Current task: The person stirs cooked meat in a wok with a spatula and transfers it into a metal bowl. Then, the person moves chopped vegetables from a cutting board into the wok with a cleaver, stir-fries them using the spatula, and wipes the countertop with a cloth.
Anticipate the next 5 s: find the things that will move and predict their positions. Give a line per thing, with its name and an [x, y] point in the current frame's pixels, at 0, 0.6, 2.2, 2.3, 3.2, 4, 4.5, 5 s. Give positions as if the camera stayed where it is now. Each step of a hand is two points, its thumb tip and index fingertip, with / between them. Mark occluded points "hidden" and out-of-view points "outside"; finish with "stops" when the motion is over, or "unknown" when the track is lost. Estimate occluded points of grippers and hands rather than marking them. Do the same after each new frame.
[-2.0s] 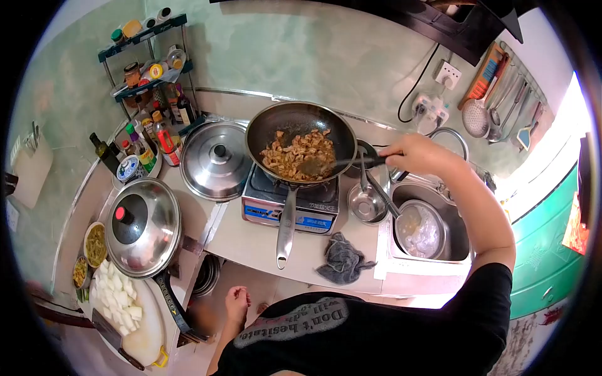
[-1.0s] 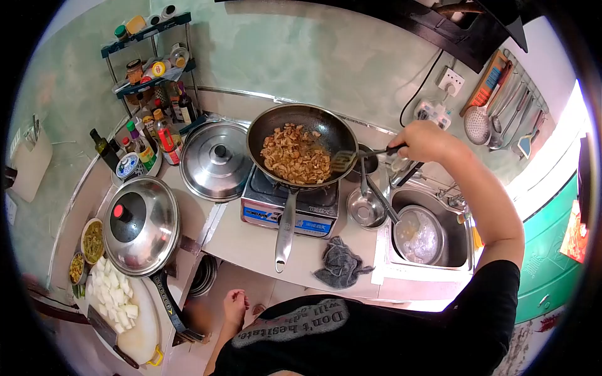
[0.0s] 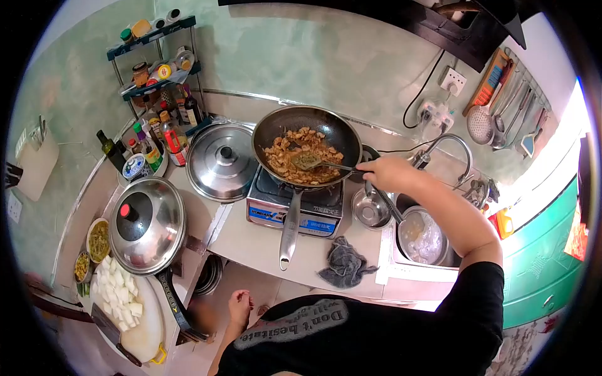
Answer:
slotted metal spatula with black handle: [334, 165] [330, 155] [366, 158] [360, 162] [338, 149] [333, 155] [342, 159] [340, 161]
right hand: [368, 176]/[361, 167] [361, 166]/[355, 158] [396, 151]/[391, 145] [391, 154]/[385, 148] [370, 155]/[364, 146] [373, 175]/[366, 164] [382, 174]/[379, 163] [371, 143]/[370, 129]

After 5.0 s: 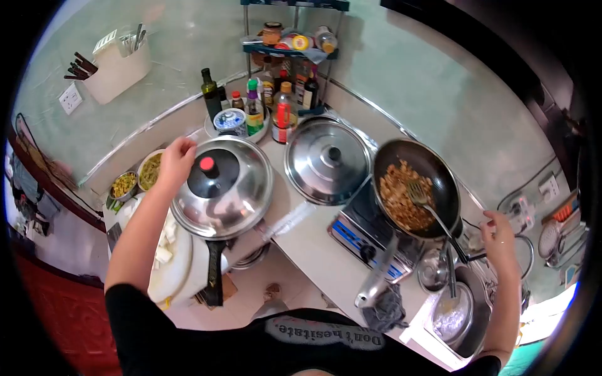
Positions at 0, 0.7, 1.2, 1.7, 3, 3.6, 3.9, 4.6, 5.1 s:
blue and white porcelain lid: [229, 118] [233, 121] [208, 95] [144, 188] [161, 204] [180, 188] [171, 170] [215, 114] [231, 121]
small blue spoon: hidden hidden [225, 120] [223, 123] [247, 92] [427, 188] [370, 138] hidden hidden
left hand: [195, 150]/[194, 147] [227, 117]/[226, 117] [201, 97]/[205, 99] [132, 193]/[138, 183] [144, 208]/[153, 200] [164, 189]/[174, 184] [156, 175]/[167, 167] [207, 112]/[203, 108] [225, 118]/[225, 109]
right hand: [483, 228]/[487, 214] [318, 57]/[318, 53] [257, 71]/[259, 72] [221, 126]/[232, 125] [261, 95]/[261, 101] [441, 195]/[443, 202] [391, 150]/[392, 157] [265, 116]/[272, 124] [462, 223]/[465, 218]

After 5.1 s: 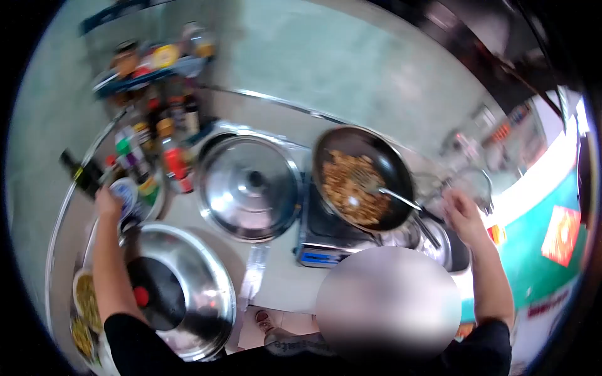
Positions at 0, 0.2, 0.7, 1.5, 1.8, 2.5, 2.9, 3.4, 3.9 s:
slotted metal spatula with black handle: [395, 196] [395, 196] [411, 199] [403, 202] [403, 174] [411, 180] [436, 202] [393, 172] [426, 194]
left hand: [114, 199]/[108, 186] [108, 199]/[103, 189] [242, 344]/[236, 335] [320, 353]/[316, 348] [305, 354]/[302, 349] [314, 349]/[310, 344] [309, 351]/[306, 347] stops
right hand: [446, 207]/[444, 199] [441, 220]/[444, 193] [449, 216]/[447, 206] [447, 210]/[444, 200] [444, 194]/[438, 189] [447, 197]/[441, 188] [474, 214]/[467, 202] [432, 190]/[423, 185] [466, 204]/[460, 195]

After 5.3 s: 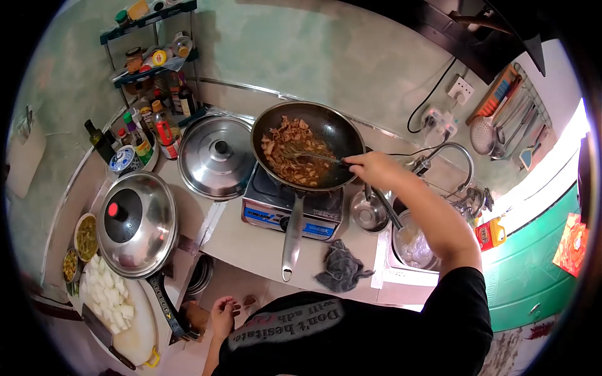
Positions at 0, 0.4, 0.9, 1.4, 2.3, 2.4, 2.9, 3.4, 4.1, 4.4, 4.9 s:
slotted metal spatula with black handle: [322, 157] [342, 171] stops
small steel bowl: [370, 211] [370, 211] [370, 211] [370, 211] [370, 211] [370, 211] [370, 212] [437, 257] [353, 264] [359, 259] [366, 225]
left hand: [229, 301]/[230, 298] [241, 297]/[242, 294] [266, 303]/[265, 300] [285, 302]/[281, 297] [332, 327]/[330, 324] [332, 327]/[331, 323] [309, 317]/[308, 312] [279, 310]/[279, 305] [335, 283]/[326, 273] [342, 276]/[338, 271] [331, 279]/[330, 276]
right hand: [354, 167]/[349, 161] [383, 180]/[386, 159] [413, 210]/[414, 192] [404, 222]/[408, 212] [422, 230]/[419, 227] [423, 234]/[423, 230] [381, 222]/[379, 225] [441, 263]/[443, 258] [377, 261]/[371, 258] [383, 255]/[378, 254] [384, 232]/[382, 229]

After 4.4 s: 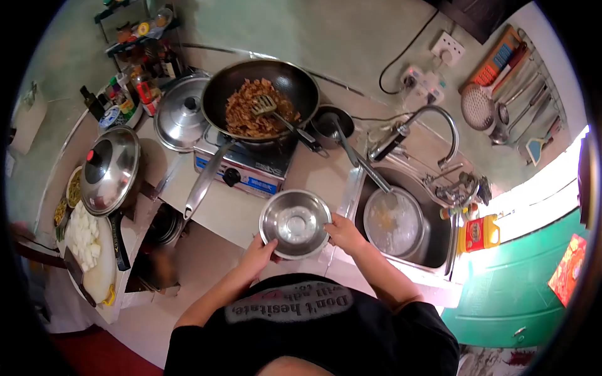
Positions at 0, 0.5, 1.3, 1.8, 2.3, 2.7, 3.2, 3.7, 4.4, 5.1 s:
small steel bowl: [295, 224] [324, 191] [415, 220] [306, 249] [216, 351] outside hidden hidden hidden hidden
crumpled gray cloth: [288, 233] [288, 233] [294, 224] [302, 221] stops
left hand: [276, 240]/[275, 234] [267, 242]/[268, 239] [297, 234]/[301, 215] [269, 262]/[263, 248] [219, 370]/[213, 361] outside outside unknown
right hand: [323, 225]/[319, 222] [345, 202]/[344, 199] [434, 239]/[443, 224] [335, 245]/[330, 237] [219, 336]/[213, 331] outside unknown

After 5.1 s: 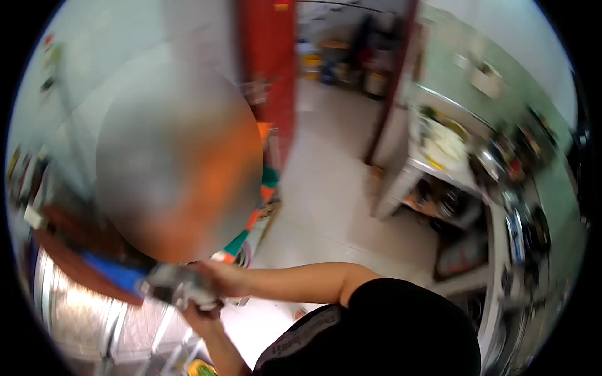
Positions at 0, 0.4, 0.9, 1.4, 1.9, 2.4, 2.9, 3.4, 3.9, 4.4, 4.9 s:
slotted metal spatula with black handle: [538, 248] [538, 248] [538, 248] [538, 248] [545, 246] [542, 239] [545, 243] [550, 247] [551, 250] [541, 238] [546, 237]
small steel bowl: [183, 287] [286, 274] [464, 231] [497, 209] [499, 205] [497, 208] [500, 208] [501, 204] [505, 199] [514, 194] [521, 193]
blue and dark gray towel: [118, 275] [234, 274] hidden hidden hidden hidden hidden hidden hidden hidden hidden
left hand: [189, 301]/[179, 291] [284, 296]/[278, 290] [455, 232]/[454, 231] [492, 209]/[491, 208] [494, 204]/[493, 203] [492, 206]/[492, 205] [495, 204]/[494, 205] [496, 202]/[496, 202] [500, 197]/[499, 197] [509, 191]/[509, 191] [516, 188]/[515, 188]
right hand: [196, 253]/[176, 270] [344, 233]/[327, 231] [503, 273]/[504, 268] [546, 250]/[552, 246] [553, 248]/[553, 250] [551, 242]/[552, 244] [551, 237]/[551, 239] [560, 245]/[560, 245] [560, 245]/[560, 245] [545, 241]/[547, 240] [548, 242]/[551, 239]

